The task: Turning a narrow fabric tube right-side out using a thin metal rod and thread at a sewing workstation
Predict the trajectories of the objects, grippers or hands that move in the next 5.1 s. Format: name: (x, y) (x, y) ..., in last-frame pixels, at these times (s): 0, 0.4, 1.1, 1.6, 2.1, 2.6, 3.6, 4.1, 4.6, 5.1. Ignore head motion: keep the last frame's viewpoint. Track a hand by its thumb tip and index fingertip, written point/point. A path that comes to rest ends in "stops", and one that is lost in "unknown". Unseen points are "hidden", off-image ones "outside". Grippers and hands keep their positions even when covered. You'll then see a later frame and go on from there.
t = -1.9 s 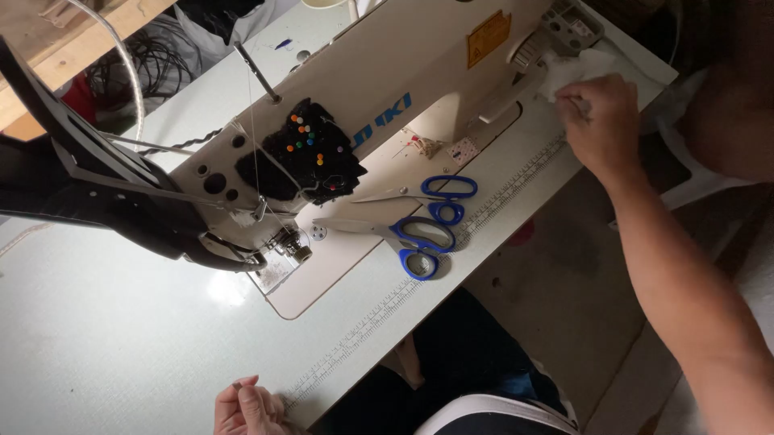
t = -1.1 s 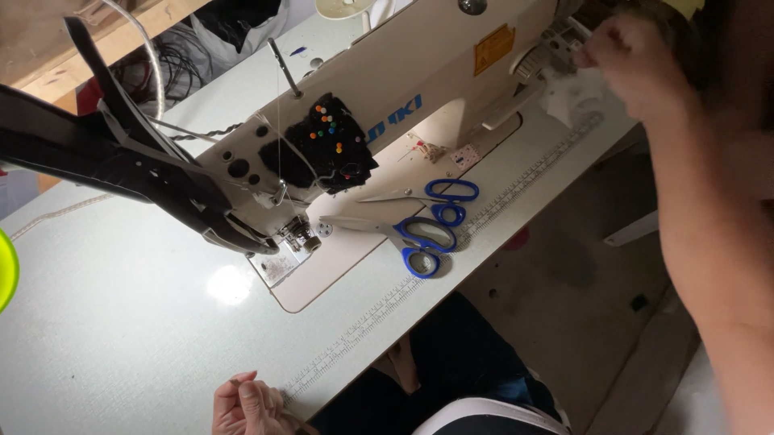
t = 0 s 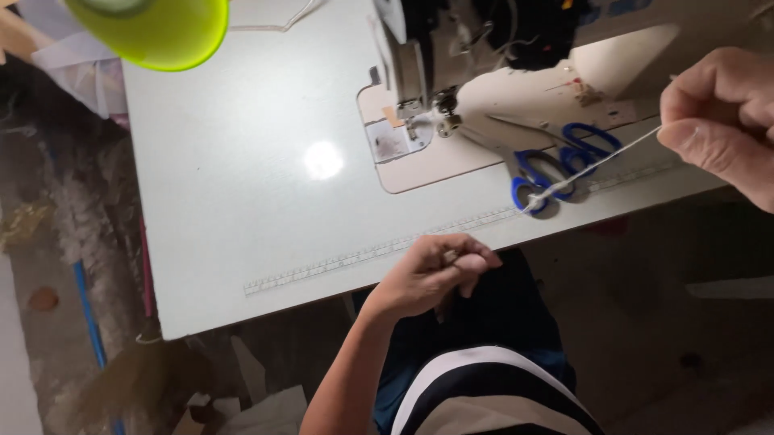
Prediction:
narrow tan fabric tube: (440, 309) (422, 234) hidden hidden (307, 292) (331, 308) (332, 265) (268, 294) (210, 260) (364, 263)
thin metal needle with white thread: (593, 167) (545, 176) (545, 151) (511, 143) (389, 207) (381, 213) (420, 205) (516, 146) (514, 185) (450, 220)
left hand: (484, 258)/(499, 262) (451, 227)/(448, 188) (429, 229)/(439, 227) (340, 231)/(340, 218) (299, 214)/(298, 202) (396, 229)/(385, 224) (414, 224)/(419, 211) (315, 216)/(326, 221) (257, 193)/(255, 188) (431, 224)/(443, 223)
right hand: (663, 136)/(674, 143) (586, 157)/(597, 167) (584, 122)/(598, 129) (552, 119)/(558, 129) (464, 175)/(472, 188) (443, 171)/(446, 178) (445, 170)/(445, 174) unknown

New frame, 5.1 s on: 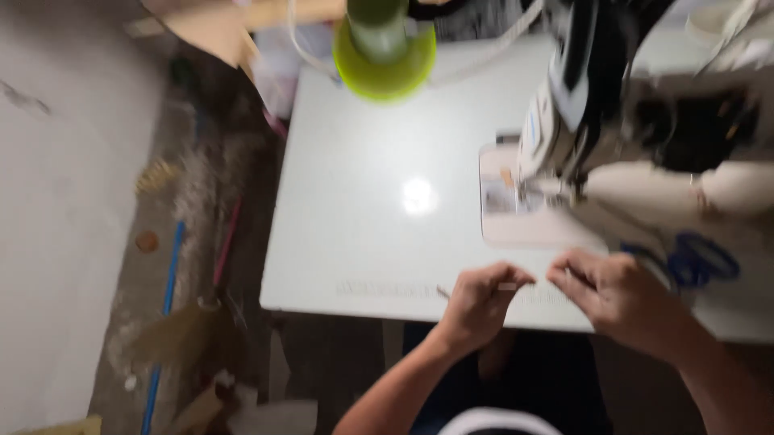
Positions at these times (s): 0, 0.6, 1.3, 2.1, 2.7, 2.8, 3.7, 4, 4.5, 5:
narrow tan fabric tube: (445, 294) (469, 273) (495, 251) (495, 238) (499, 235) (501, 237) (442, 255) (438, 283) (426, 295) (395, 295)
thin metal needle with white thread: (539, 280) (536, 264) (533, 248) (403, 227) (402, 225) (403, 226) (411, 223) (420, 231) (410, 238) (374, 255)
large blue-handled scissors: (635, 251) (635, 251) (635, 251) (612, 254) (581, 337) (576, 342) (639, 272) (637, 266) stops
right hand: (552, 280)/(553, 286) (542, 251)/(549, 254) (575, 255)/(575, 258) (614, 286)/(631, 264) (589, 373)/(571, 365) (593, 377)/(565, 375) (643, 304)/(656, 280) (523, 298)/(524, 260) (450, 294)/(431, 277) (445, 290)/(436, 298)

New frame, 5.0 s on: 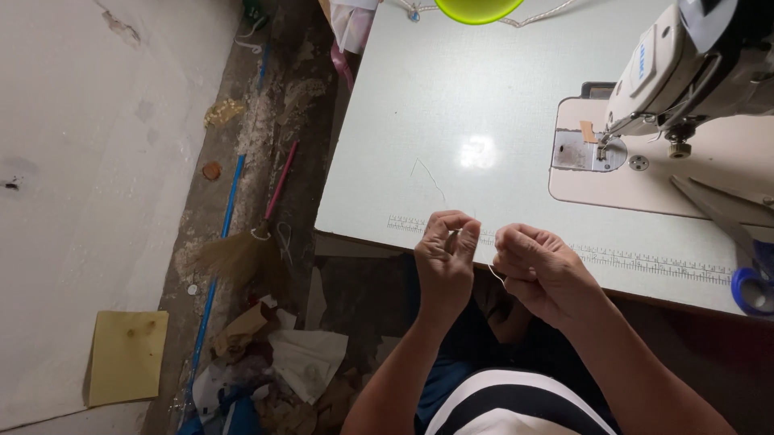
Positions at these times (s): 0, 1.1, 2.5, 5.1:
narrow tan fabric tube: (453, 233) (481, 213) (493, 227) (490, 203)
thin metal needle with white thread: (438, 190) (434, 186) (446, 182) (617, 299)
left hand: (477, 224)/(478, 229) (509, 208)/(511, 203) (514, 215)/(513, 208) (496, 211)/(500, 155)
right hand: (508, 236)/(496, 242) (512, 209)/(509, 208) (528, 209)/(522, 223) (665, 291)/(675, 258)

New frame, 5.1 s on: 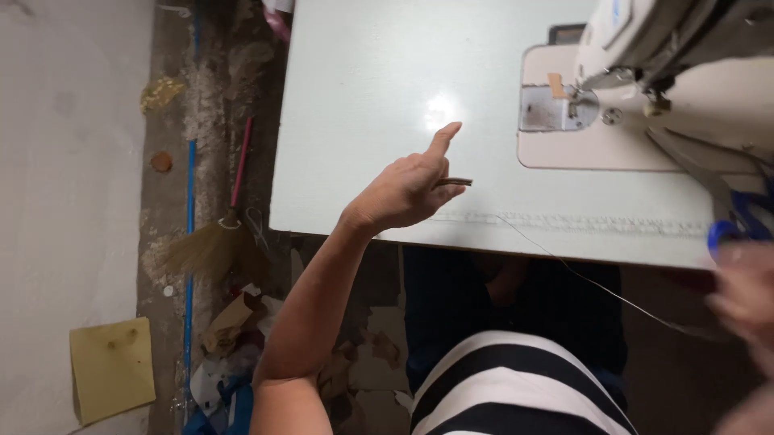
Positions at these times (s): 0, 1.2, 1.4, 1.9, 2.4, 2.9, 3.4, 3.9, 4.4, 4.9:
narrow tan fabric tube: (452, 182) (461, 147) (461, 188) (468, 290) (441, 212) (434, 172) (425, 174) (430, 186) stops
thin metal needle with white thread: (593, 282) (522, 234) hidden hidden hidden hidden (510, 272) (480, 243) (481, 232) (484, 229)
left hand: (460, 192)/(458, 127) (421, 330)/(417, 332) (423, 322)/(420, 324) (404, 314)/(405, 319) (436, 256)/(466, 244) (441, 184)/(425, 172) (462, 195)/(471, 191) (468, 205)/(470, 200) (469, 210)/(471, 206) (471, 212)/(473, 205)
right hand: (642, 270)/(651, 232) (520, 178)/(524, 181) (526, 219)/(524, 224) (534, 335)/(535, 329) (490, 257)/(486, 259) (488, 203)/(476, 211) (508, 226)/(505, 212) (484, 236)/(477, 239) stops

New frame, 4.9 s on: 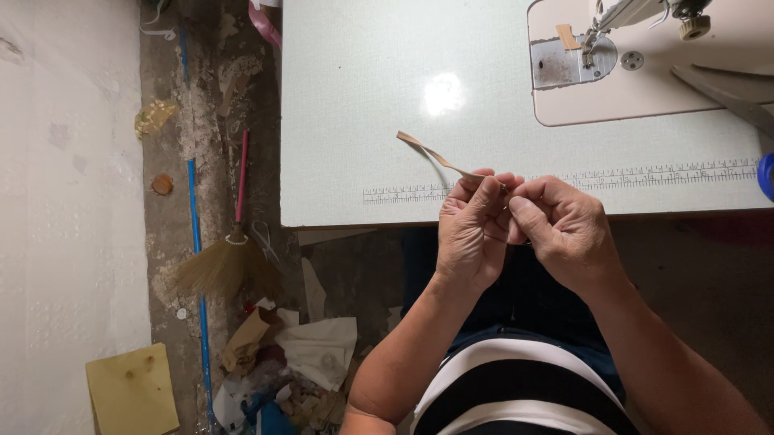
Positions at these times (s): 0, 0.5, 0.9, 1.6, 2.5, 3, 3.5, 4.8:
narrow tan fabric tube: (443, 161) (442, 162) (451, 155) (451, 154) (399, 89) (355, 51) (349, 46) (341, 43)
thin metal needle with white thread: (508, 193) (505, 207) (508, 183) (505, 170) (465, 108) (446, 77) (414, 49) (399, 43)
left hand: (490, 178)/(491, 172) (497, 177)/(490, 170) (505, 171)/(499, 159) (506, 171)/(511, 171) (449, 102)/(459, 106) (413, 47)/(412, 53) (390, 31)/(401, 32) (387, 28)/(394, 26)
right hand: (513, 196)/(505, 206) (511, 191)/(502, 201) (512, 186)/(505, 201) (511, 191)/(508, 196) (770, 51)/(729, 107) (510, 64)/(503, 57) (432, 49)/(428, 48) (403, 47)/(404, 46)

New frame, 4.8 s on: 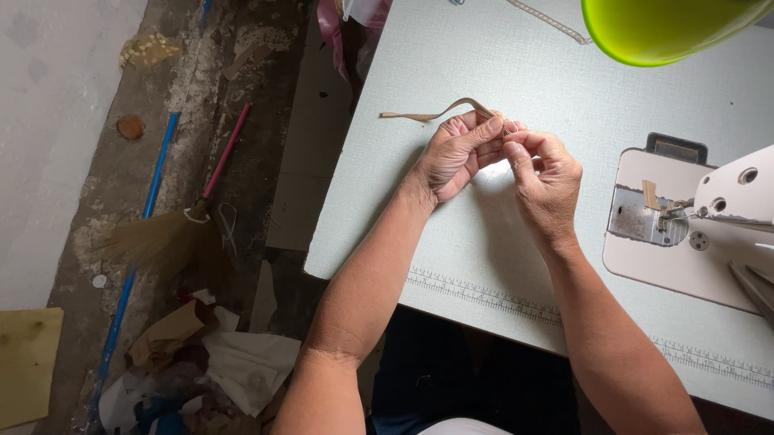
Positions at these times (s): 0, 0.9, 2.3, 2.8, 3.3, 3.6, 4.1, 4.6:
narrow tan fabric tube: (445, 110) (421, 105) (410, 97) (412, 102) (425, 109) (433, 116) (439, 120) (445, 124)
thin metal needle with white thread: (505, 137) (526, 163) (585, 167) (666, 254) (759, 354) (528, 212) (521, 134) (521, 133)
left hand: (501, 119)/(507, 119) (481, 103)/(485, 106) (472, 104)/(476, 106) (474, 104)/(475, 110) (486, 115)/(490, 120) (497, 125)/(501, 130) (504, 123)/(510, 130) (510, 124)/(518, 129)
right hand: (509, 143)/(508, 141) (553, 138)/(550, 143) outside unknown

